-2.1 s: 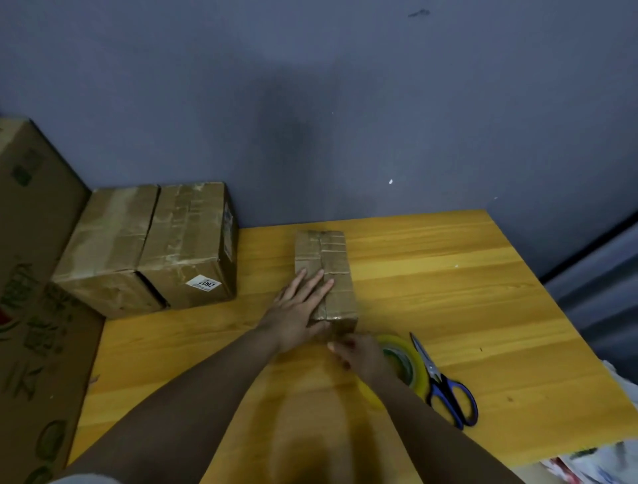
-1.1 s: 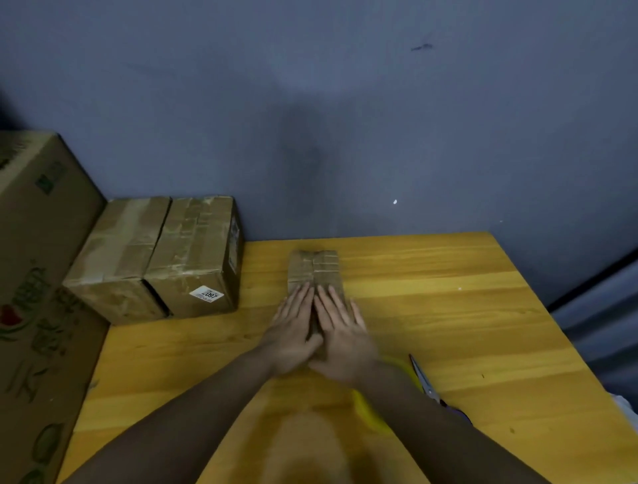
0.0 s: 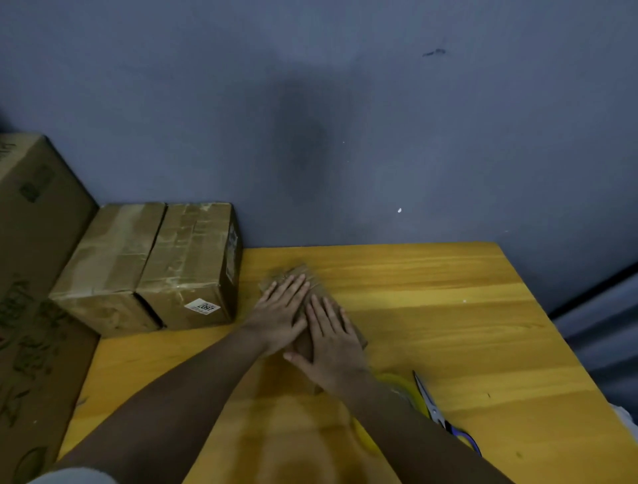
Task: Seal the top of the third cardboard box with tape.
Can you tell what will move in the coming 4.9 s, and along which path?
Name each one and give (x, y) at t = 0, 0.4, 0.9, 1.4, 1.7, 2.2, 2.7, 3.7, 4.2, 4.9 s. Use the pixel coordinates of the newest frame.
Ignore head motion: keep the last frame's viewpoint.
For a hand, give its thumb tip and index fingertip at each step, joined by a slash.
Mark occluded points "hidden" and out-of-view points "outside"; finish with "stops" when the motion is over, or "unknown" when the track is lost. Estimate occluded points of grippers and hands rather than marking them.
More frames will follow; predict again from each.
small cardboard box: (312, 324) (312, 319) (314, 315) (310, 318) (311, 319) (313, 326) (306, 334) (305, 354) stops
yellowish packing tape roll: (391, 411) (391, 411) (391, 411) (391, 411) (391, 411) (391, 411) (391, 411) (391, 405) (425, 386) (375, 321)
left hand: (312, 311)/(308, 278) (291, 277)/(290, 261) (289, 266)/(287, 272) (290, 279)/(288, 255) (299, 290)/(284, 258) (306, 338)/(277, 293) (307, 359)/(276, 316) (408, 440)/(406, 416) (424, 411)/(432, 399) (382, 355)/(388, 337)
right hand: (283, 346)/(309, 296) (274, 328)/(295, 281) (274, 327)/(297, 282) (275, 335)/(295, 287) (298, 353)/(312, 320) (326, 354)/(360, 326) (352, 326)/(348, 326) (443, 412)/(443, 397) (459, 368)/(452, 349) (406, 303)/(410, 299)

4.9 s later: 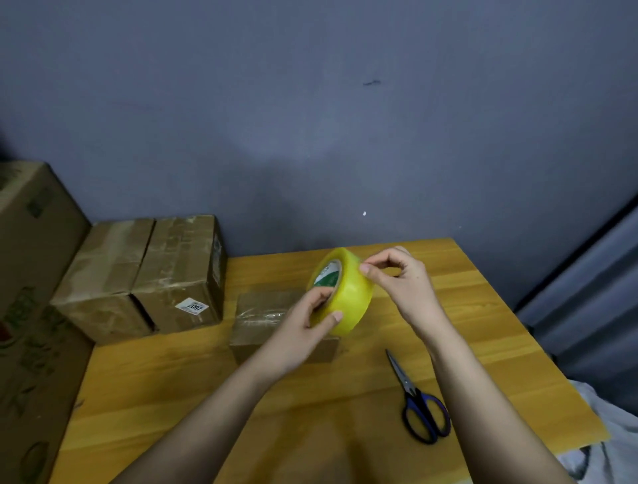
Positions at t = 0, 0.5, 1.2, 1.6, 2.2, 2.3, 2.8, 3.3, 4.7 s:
small cardboard box: (274, 324) (274, 324) (274, 324) (274, 324) (274, 324) (274, 324) (274, 324) (274, 324) (287, 328)
yellowish packing tape roll: (340, 291) (314, 288) (311, 294) (305, 300) (275, 300) (274, 301) (281, 344) (285, 394) (286, 396)
left hand: (343, 309)/(346, 294) (324, 297)/(320, 284) (316, 287)/(310, 277) (309, 287)/(309, 289) (292, 266)/(272, 274) (292, 262)/(284, 280) (287, 307)/(279, 301) (286, 341)/(301, 362) (286, 341)/(296, 361)
right hand: (359, 268)/(362, 264) (336, 253)/(338, 259) (341, 266)/(335, 262) (320, 262)/(331, 248) (303, 240)/(312, 246) (298, 233)/(308, 239) (291, 248)/(304, 240) (285, 257)/(297, 246) (292, 296)/(295, 300)

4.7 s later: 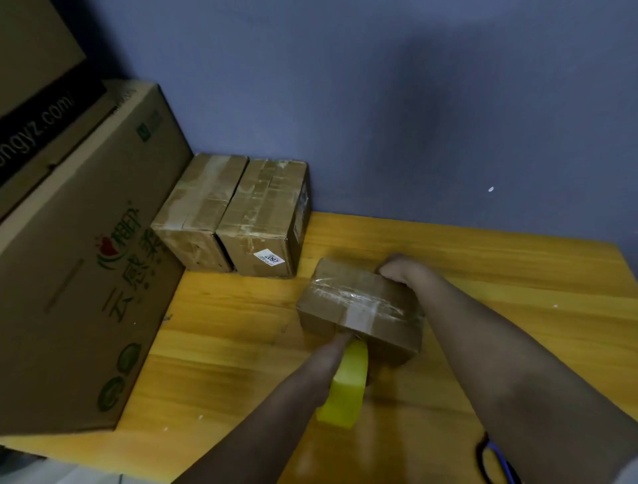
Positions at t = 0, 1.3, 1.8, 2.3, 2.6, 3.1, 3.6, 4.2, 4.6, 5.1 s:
small cardboard box: (361, 309) (357, 305) (366, 307) (382, 302) (382, 302) (375, 299) stops
yellowish packing tape roll: (345, 383) (342, 364) (352, 302) (394, 270) (389, 277) (323, 317) (303, 330) (305, 340) (316, 337) (307, 343)
left hand: (358, 330)/(364, 354) (352, 350)/(355, 344) (366, 288)/(374, 285) (417, 251)/(407, 260) (429, 248)/(399, 260) (365, 285)/(333, 275) (351, 306)/(322, 296) (343, 318)/(315, 310) (342, 305)/(316, 316) (339, 308)/(325, 315)
right hand: (374, 274)/(376, 279) (343, 305)/(357, 265) (370, 264)/(376, 261) (407, 269)/(399, 274) (408, 272)/(402, 278) (403, 262)/(400, 279) (399, 266)/(398, 283) (394, 270)/(404, 287) (359, 292)/(380, 276) (346, 317)/(359, 301)

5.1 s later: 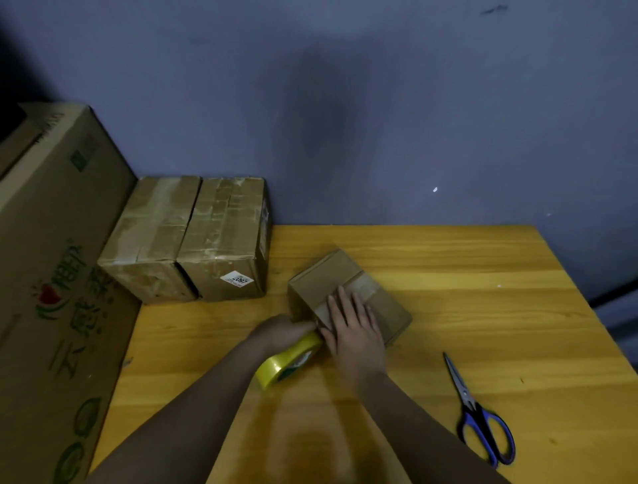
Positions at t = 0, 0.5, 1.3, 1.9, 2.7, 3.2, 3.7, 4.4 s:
small cardboard box: (348, 307) (362, 306) (395, 317) (391, 306) (379, 303) (393, 298) (392, 294) (387, 302)
yellowish packing tape roll: (290, 360) (311, 311) (404, 271) (360, 294) (332, 320) (335, 319) (337, 315) (343, 310)
left hand: (318, 320)/(303, 329) (329, 321)/(313, 295) (413, 273)/(421, 221) (391, 282)/(398, 252) (359, 313)/(365, 284) (348, 323)/(338, 290) (347, 330)/(341, 296) (349, 322)/(340, 289)
right hand: (324, 327)/(334, 309) (350, 294)/(357, 272) (410, 276)/(397, 280) (409, 271)/(396, 283) (387, 284)/(397, 272) (368, 297)/(381, 267) (357, 287)/(382, 265) (366, 289)/(397, 262)

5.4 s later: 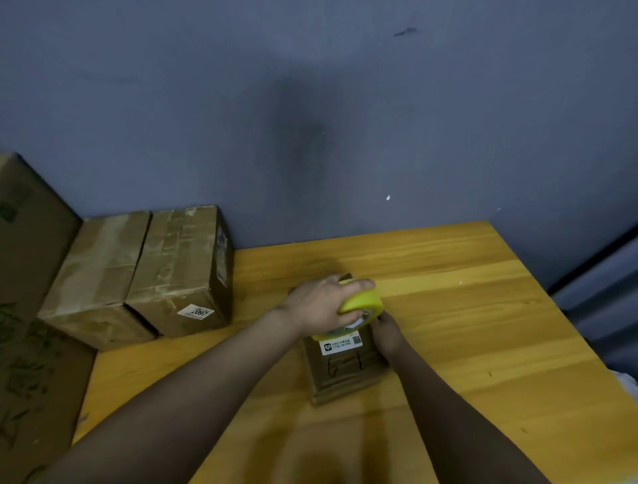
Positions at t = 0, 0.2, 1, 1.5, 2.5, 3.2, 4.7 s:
small cardboard box: (342, 344) (340, 343) (334, 339) (336, 342) (333, 344) (331, 341) (309, 332)
yellowish packing tape roll: (348, 309) (342, 312) (299, 326) (304, 323) (297, 327) (248, 347) (239, 346)
left hand: (366, 309)/(376, 277) (364, 311)/(370, 284) (320, 317)/(313, 280) (322, 321)/(310, 285) (314, 326)/(302, 286) (278, 344)/(276, 303) (267, 344)/(244, 309)
right hand: (365, 311)/(356, 309) (366, 308)/(357, 306) (350, 345)/(354, 321) (306, 353)/(336, 320) (294, 370)/(320, 315) (298, 371)/(322, 313) (292, 319)/(329, 295)

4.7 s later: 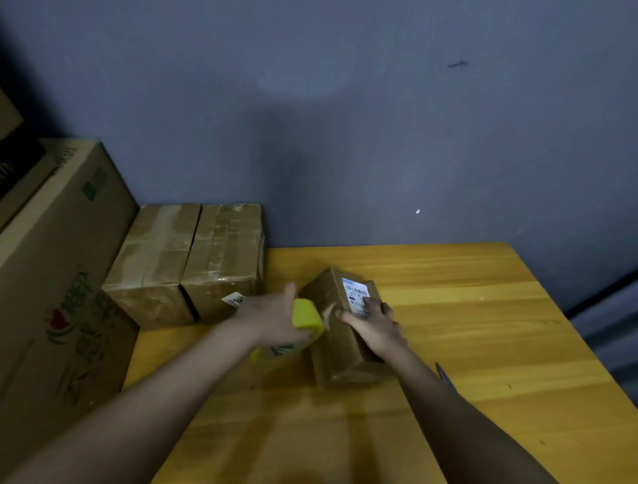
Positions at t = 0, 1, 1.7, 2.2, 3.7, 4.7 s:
small cardboard box: (346, 327) (371, 334) (373, 337) (362, 328) (372, 310) (370, 301)
yellowish packing tape roll: (289, 330) (349, 306) (354, 307) (299, 343) (346, 379) (365, 379)
left hand: (315, 331)/(294, 298) (365, 301)/(348, 271) (374, 306)/(359, 271) (325, 339)/(312, 305) (359, 346)/(349, 364) (368, 360)/(366, 376)
right hand: (335, 312)/(364, 295) (369, 342)/(370, 304) (346, 343)/(379, 296) (347, 343)/(365, 298) (365, 317)/(363, 282) (414, 328)/(422, 304)

